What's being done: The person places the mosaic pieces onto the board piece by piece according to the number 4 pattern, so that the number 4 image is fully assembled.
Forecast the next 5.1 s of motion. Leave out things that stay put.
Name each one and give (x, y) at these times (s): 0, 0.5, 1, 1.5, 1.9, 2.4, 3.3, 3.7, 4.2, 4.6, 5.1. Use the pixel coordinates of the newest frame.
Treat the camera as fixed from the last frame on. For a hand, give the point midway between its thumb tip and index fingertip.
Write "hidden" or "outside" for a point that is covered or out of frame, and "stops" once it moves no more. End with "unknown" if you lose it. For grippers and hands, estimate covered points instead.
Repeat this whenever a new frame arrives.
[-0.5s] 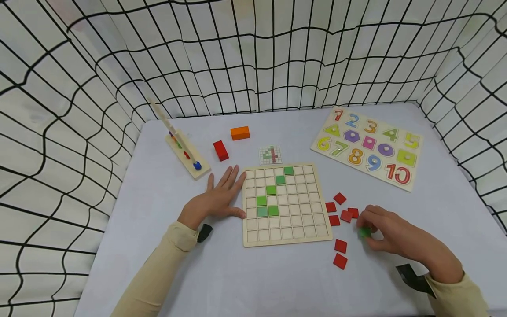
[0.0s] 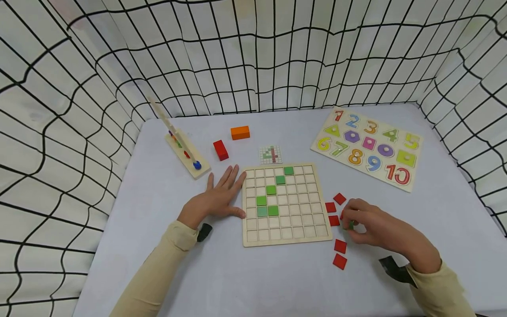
mint green square tile: (352, 225) (315, 217) (292, 212) (284, 210) stops
red square tile: (340, 199) (340, 199) (340, 199) (340, 199) (340, 199) (340, 198) (341, 197) (336, 192) (318, 185) (297, 181) (289, 179)
right hand: (337, 233) (305, 223) (280, 216) (273, 214) (275, 215) (298, 208) (330, 201) (325, 198) (306, 189) (287, 187) (281, 185)

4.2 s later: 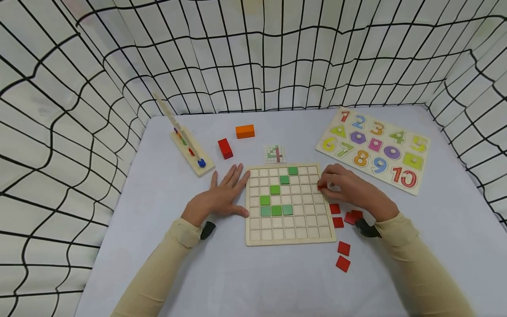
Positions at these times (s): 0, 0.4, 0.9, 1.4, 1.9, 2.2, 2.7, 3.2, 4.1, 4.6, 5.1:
red square tile: (322, 186) (301, 181) (293, 179) stops
red square tile: (335, 209) (335, 209) (335, 209) (335, 209) (335, 209) (335, 209) (337, 207) (326, 194) (295, 189) stops
right hand: (311, 190) (291, 187) (285, 185) (285, 188) (313, 193) (325, 201) (327, 212) (315, 199) (286, 193) (297, 199) (316, 201)

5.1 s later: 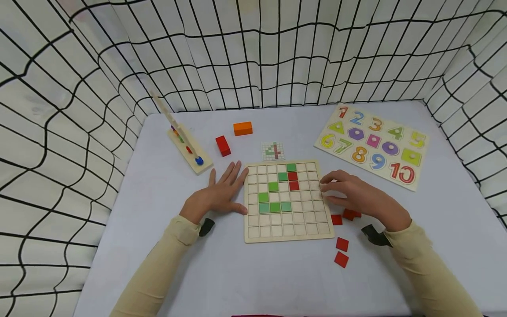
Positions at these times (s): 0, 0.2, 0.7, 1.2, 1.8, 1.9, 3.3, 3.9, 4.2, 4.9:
red square tile: (336, 219) (336, 219) (337, 219) (335, 213) (324, 204) (321, 202) (295, 196) stops
right hand: (314, 198) (319, 203) (324, 223) (323, 217) (313, 210) (309, 208) (296, 201) (321, 210) (329, 215) (331, 222)

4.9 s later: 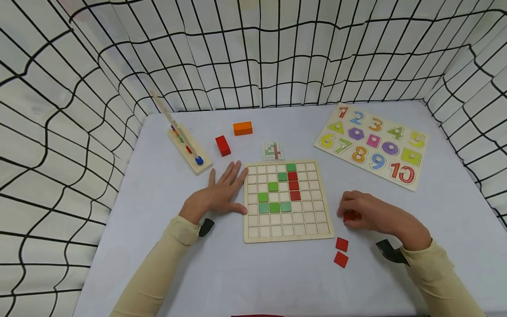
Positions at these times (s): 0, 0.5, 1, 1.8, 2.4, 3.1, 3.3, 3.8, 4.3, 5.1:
red square tile: (349, 216) (341, 207) (325, 202) (297, 205) stops
red square tile: hidden hidden hidden hidden hidden hidden hidden (357, 213) (353, 213) (323, 214)
right hand: (331, 222) (325, 212) (311, 209) (286, 209) (289, 212) (312, 213) (320, 215) (340, 218) (337, 219) (310, 220)

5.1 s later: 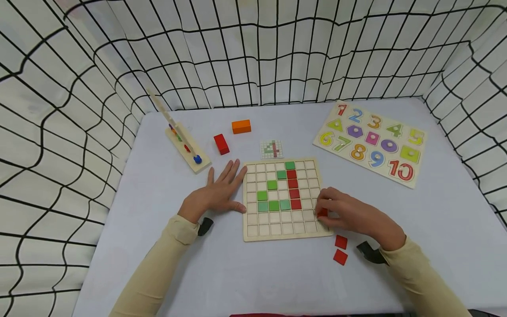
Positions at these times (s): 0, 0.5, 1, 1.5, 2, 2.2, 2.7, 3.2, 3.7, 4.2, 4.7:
red square tile: (322, 212) (302, 217) (297, 215) stops
red square tile: (341, 241) (341, 241) (341, 241) (341, 241) (341, 241) (341, 241) (341, 240) (340, 235) (333, 230) (310, 227) (300, 228)
right hand: (310, 219) (290, 222) (286, 222) (293, 226) (313, 229) (322, 232) (331, 243) (332, 242) (323, 235) (302, 231) (291, 231)

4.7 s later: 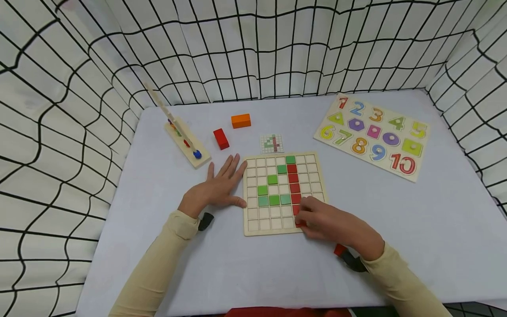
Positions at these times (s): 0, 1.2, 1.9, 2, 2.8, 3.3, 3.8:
red square tile: (339, 250) (339, 250) (339, 250) (341, 251) (333, 246) (331, 237) (320, 215)
right hand: (291, 226) (299, 234) (332, 259) (332, 257) (325, 250) (323, 242) (314, 222)

